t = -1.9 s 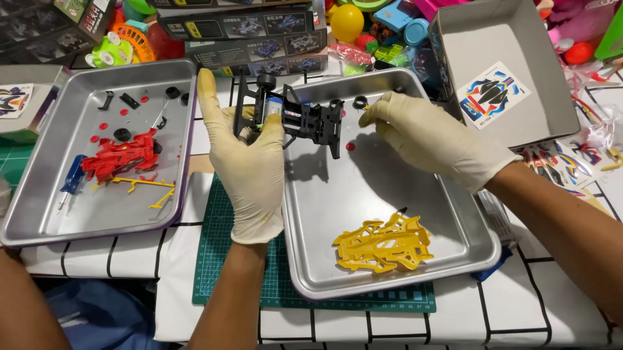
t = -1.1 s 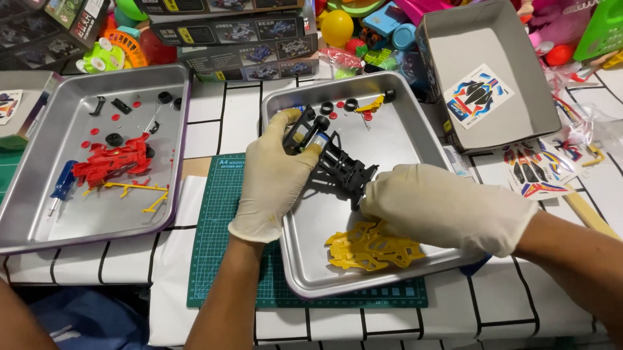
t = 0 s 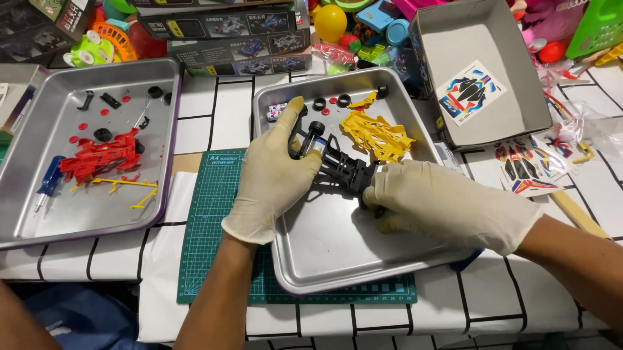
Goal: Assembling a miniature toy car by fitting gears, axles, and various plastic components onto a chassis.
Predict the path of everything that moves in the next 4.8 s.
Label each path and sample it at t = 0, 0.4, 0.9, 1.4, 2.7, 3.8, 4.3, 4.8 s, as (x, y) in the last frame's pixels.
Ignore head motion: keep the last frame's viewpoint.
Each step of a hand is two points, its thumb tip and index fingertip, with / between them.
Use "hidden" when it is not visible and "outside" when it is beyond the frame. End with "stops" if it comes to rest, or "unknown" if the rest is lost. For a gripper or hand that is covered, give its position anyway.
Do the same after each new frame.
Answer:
black toy car chassis: (334, 163) (328, 153) (322, 141) (323, 147) (376, 148) (317, 139) (313, 138) (315, 134)
yellow car body shell: (377, 135) (377, 135) (377, 135) (384, 120) (374, 136) (373, 142) (374, 140) (376, 123)
left hand: (314, 152)/(300, 101) (312, 142)/(309, 88) (305, 131)/(297, 101) (309, 132)/(298, 104) (348, 161)/(357, 127) (314, 120)/(312, 101) (305, 118)/(287, 100) (299, 117)/(273, 110)
right hand: (377, 230)/(378, 205) (396, 200)/(393, 195) (390, 170)/(400, 152) (393, 137)/(409, 137) (403, 111)/(390, 89) (376, 168)/(374, 130) (378, 163)/(374, 129) (382, 150)/(380, 110)

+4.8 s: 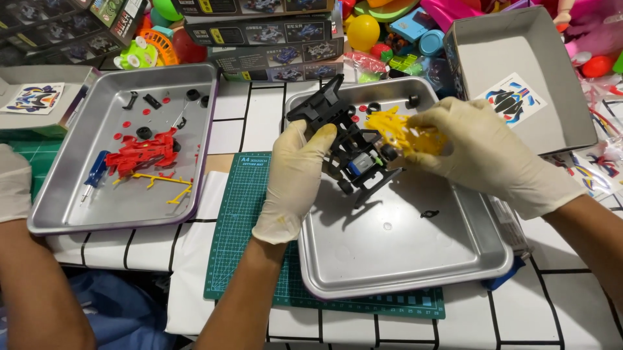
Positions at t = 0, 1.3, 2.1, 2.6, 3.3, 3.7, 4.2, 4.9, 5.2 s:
black toy car chassis: (346, 142) (337, 162) (351, 174) (351, 187) (348, 192) stops
yellow car body shell: (407, 134) (397, 184) stops
black wheel with metal axle: (413, 101) hidden (410, 101) (393, 109) (355, 127) (339, 119) (345, 126) stops
left hand: (331, 126)/(304, 117) (336, 143)/(331, 125) (344, 154)/(337, 126) (348, 153)/(325, 142) (348, 137)/(352, 127) (339, 130)/(337, 120) (346, 138)/(338, 126) (349, 139)/(339, 129) (351, 139)/(338, 132)
right hand: (410, 161)/(410, 120) (390, 124)/(381, 120) (412, 86)/(408, 89) (412, 85)/(420, 90) (356, 139)/(347, 119) (369, 121)/(359, 69) (370, 117)/(362, 116) stops

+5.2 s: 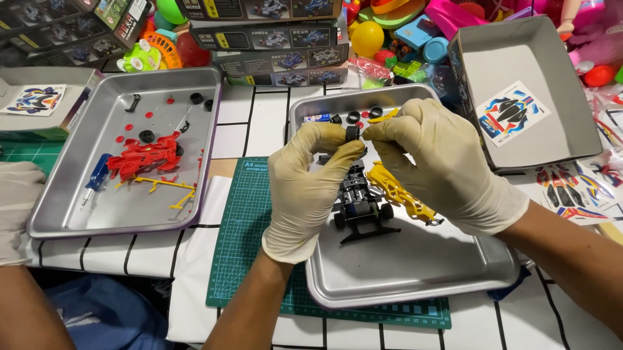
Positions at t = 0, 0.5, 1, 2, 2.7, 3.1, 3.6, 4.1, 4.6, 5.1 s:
black wheel with metal axle: (352, 134) (357, 137) (342, 128) (346, 131) (351, 138) (354, 140) (352, 158) (353, 151) (355, 152) (350, 141)
left hand: (361, 145)/(348, 138) (364, 151)/(350, 142) (350, 138)/(335, 132) (340, 132)/(338, 114) (349, 140)/(350, 128) (348, 140)/(353, 126) (342, 156)/(363, 160) (345, 145)/(361, 157) (348, 138)/(358, 132) (359, 148)/(352, 137)
right hand: (384, 124)/(373, 127) (377, 133)/(376, 134) (375, 124)/(368, 122) (378, 129)/(372, 128) (390, 130)/(376, 133) (381, 138)/(371, 133) (380, 161)/(374, 163) (382, 148)/(371, 147) (373, 144)/(365, 114) (373, 138)/(366, 137)

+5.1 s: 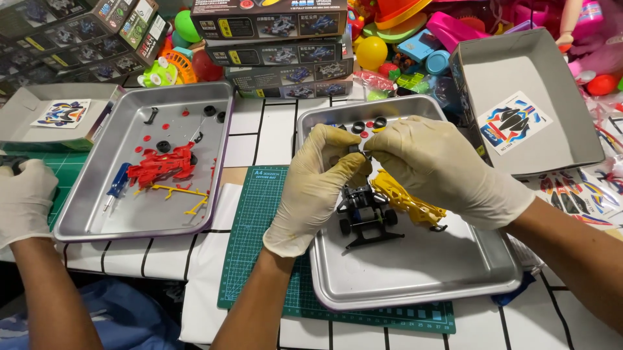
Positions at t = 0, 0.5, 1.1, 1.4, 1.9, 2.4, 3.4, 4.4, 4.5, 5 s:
black wheel with metal axle: (355, 150) (357, 152) (311, 137) (317, 139) (331, 140) (336, 141) (338, 140) (347, 137) stops
black rubber tire: (358, 126) (358, 126) (358, 126) (358, 126) (364, 133) (365, 122) (335, 142) (340, 137) stops
left hand: (363, 156)/(357, 145) (365, 159)/(358, 148) (317, 141)/(318, 127) (326, 142)/(321, 129) (344, 146)/(332, 136) (355, 148)/(341, 135) (337, 145)/(345, 122) (344, 140)/(342, 122) (346, 140)/(343, 121) (353, 141)/(348, 120)
right hand: (377, 147)/(371, 146) (374, 152)/(372, 153) (400, 153)/(393, 141) (397, 148)/(393, 139) (373, 138)/(366, 126) (366, 134)/(362, 120) (344, 147)/(338, 137) (355, 138)/(352, 118) stops

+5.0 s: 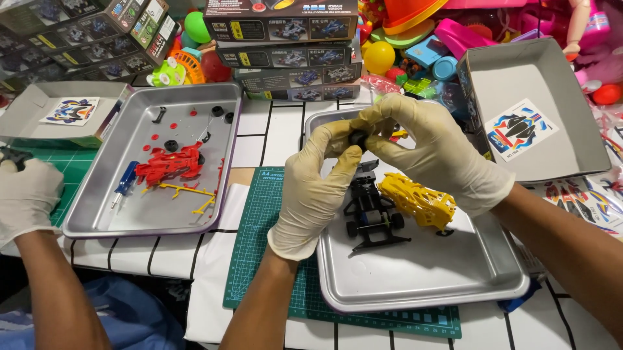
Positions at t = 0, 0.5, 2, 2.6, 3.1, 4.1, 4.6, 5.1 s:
black rubber tire: (358, 138) (357, 133) (360, 138) (358, 137) (370, 142) (361, 144) (353, 132) (357, 136)
left hand: (361, 144)/(357, 123) (358, 146)/(350, 129) (356, 149)/(350, 139) (351, 146)/(346, 133) (360, 153)/(359, 142) (359, 150)/(358, 128) (352, 144)/(350, 123) (359, 150)/(356, 126)
right hand: (362, 139)/(361, 123) (360, 143)/(358, 119) (361, 143)/(363, 130) (370, 142)/(362, 110) (366, 144)/(366, 134) (378, 131)/(367, 113) (378, 134)/(373, 116) (372, 138)/(371, 129)

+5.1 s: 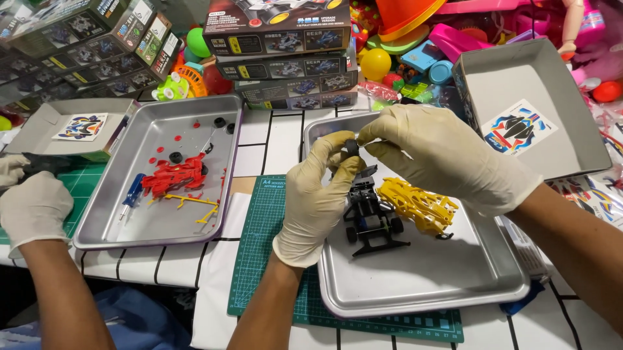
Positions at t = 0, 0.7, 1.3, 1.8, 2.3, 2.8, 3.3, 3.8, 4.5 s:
black wheel with metal axle: (350, 148) (349, 149) (337, 142) (339, 142) (347, 148) (350, 151) (324, 140) (336, 152) (318, 148)
black rubber tire: (350, 148) (349, 149) (336, 142) (339, 142) (347, 148) (350, 151) (323, 140) (336, 152) (318, 148)
left hand: (356, 159)/(352, 136) (354, 159)/(349, 133) (340, 151)/(339, 133) (345, 151)/(340, 129) (351, 157)/(353, 136) (356, 158)/(353, 127) (331, 147)/(326, 127) (344, 158)/(347, 146) (320, 147)/(319, 148)
right hand: (369, 146)/(368, 137) (366, 153)/(365, 154) (378, 147)/(373, 127) (376, 137)/(374, 133) (362, 145)/(365, 140) (367, 152)/(365, 156) (378, 139)/(382, 117) (398, 159)/(395, 152) (390, 136)/(377, 129)

